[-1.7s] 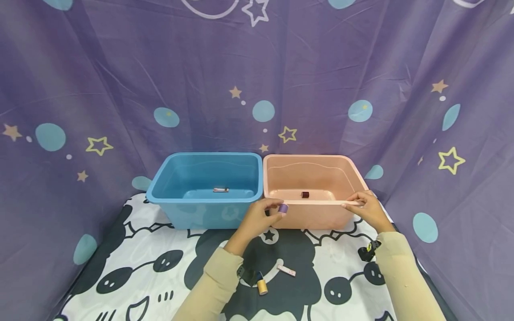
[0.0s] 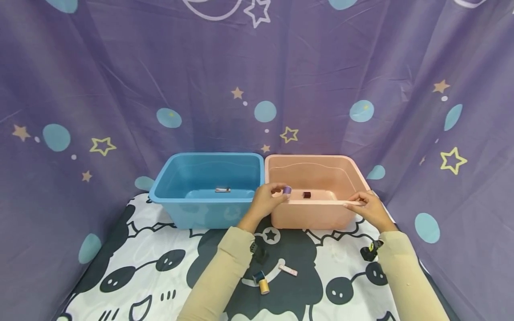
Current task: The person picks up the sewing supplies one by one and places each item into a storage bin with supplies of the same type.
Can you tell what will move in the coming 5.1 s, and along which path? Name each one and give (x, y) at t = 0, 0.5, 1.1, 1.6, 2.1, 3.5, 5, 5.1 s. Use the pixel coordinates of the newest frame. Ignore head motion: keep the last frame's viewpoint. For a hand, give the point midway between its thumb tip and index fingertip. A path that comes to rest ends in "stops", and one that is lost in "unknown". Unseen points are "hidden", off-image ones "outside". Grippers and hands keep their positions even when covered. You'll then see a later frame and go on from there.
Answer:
purple thread spool: (288, 190) (290, 187) (291, 184) (290, 182) (290, 181) (290, 178) hidden hidden
left hand: (282, 191) (285, 188) (286, 185) (285, 182) stops

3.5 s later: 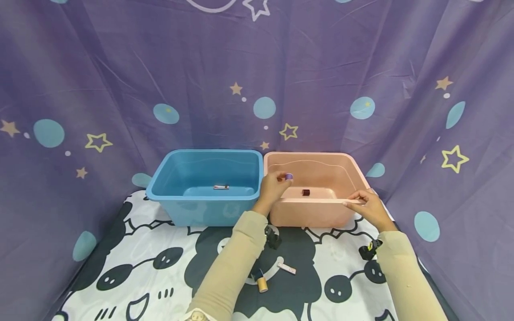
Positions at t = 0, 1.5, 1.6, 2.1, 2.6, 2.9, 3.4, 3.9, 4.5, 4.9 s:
left hand: (285, 177) (283, 178) (283, 178) (283, 185) (279, 191) (278, 198) (272, 204) (269, 209) (266, 219) (263, 228)

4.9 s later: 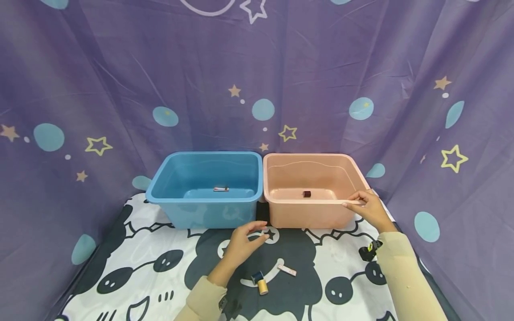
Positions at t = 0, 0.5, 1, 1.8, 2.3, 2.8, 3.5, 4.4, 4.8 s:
left hand: (262, 229) (259, 239) (258, 247) (256, 257) (254, 263) (253, 266) (252, 272) (251, 278) (251, 279)

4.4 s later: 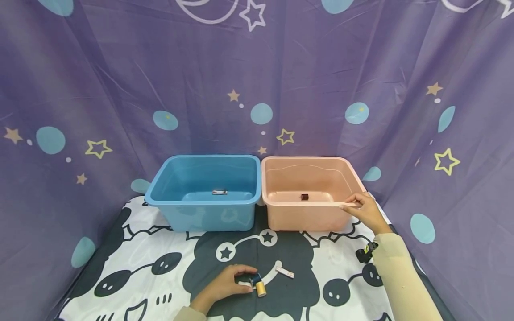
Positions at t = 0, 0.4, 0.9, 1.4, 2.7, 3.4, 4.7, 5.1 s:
dark blue thread spool: (256, 278) (256, 278) (256, 278) (255, 278) (255, 277) (255, 277) (254, 273) (256, 267)
left hand: (250, 280) (249, 281) (250, 280) (253, 281) (253, 280) (253, 279) (251, 274) (252, 267)

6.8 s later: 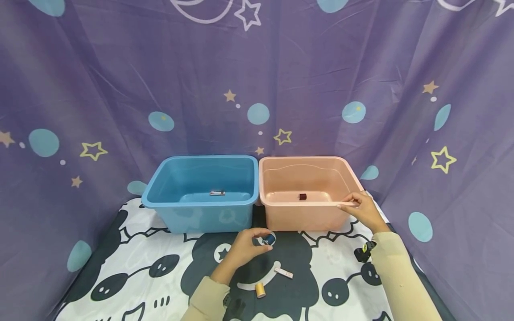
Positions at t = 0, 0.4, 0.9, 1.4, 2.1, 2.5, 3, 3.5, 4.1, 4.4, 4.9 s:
dark blue thread spool: (270, 239) (272, 233) (275, 228) (278, 223) (279, 213) (282, 211) (281, 204) (283, 196) (281, 193) (282, 190) (282, 189)
left hand: (265, 240) (268, 234) (271, 229) (274, 224) (275, 214) (277, 212) (277, 204) (278, 197) (277, 193) stops

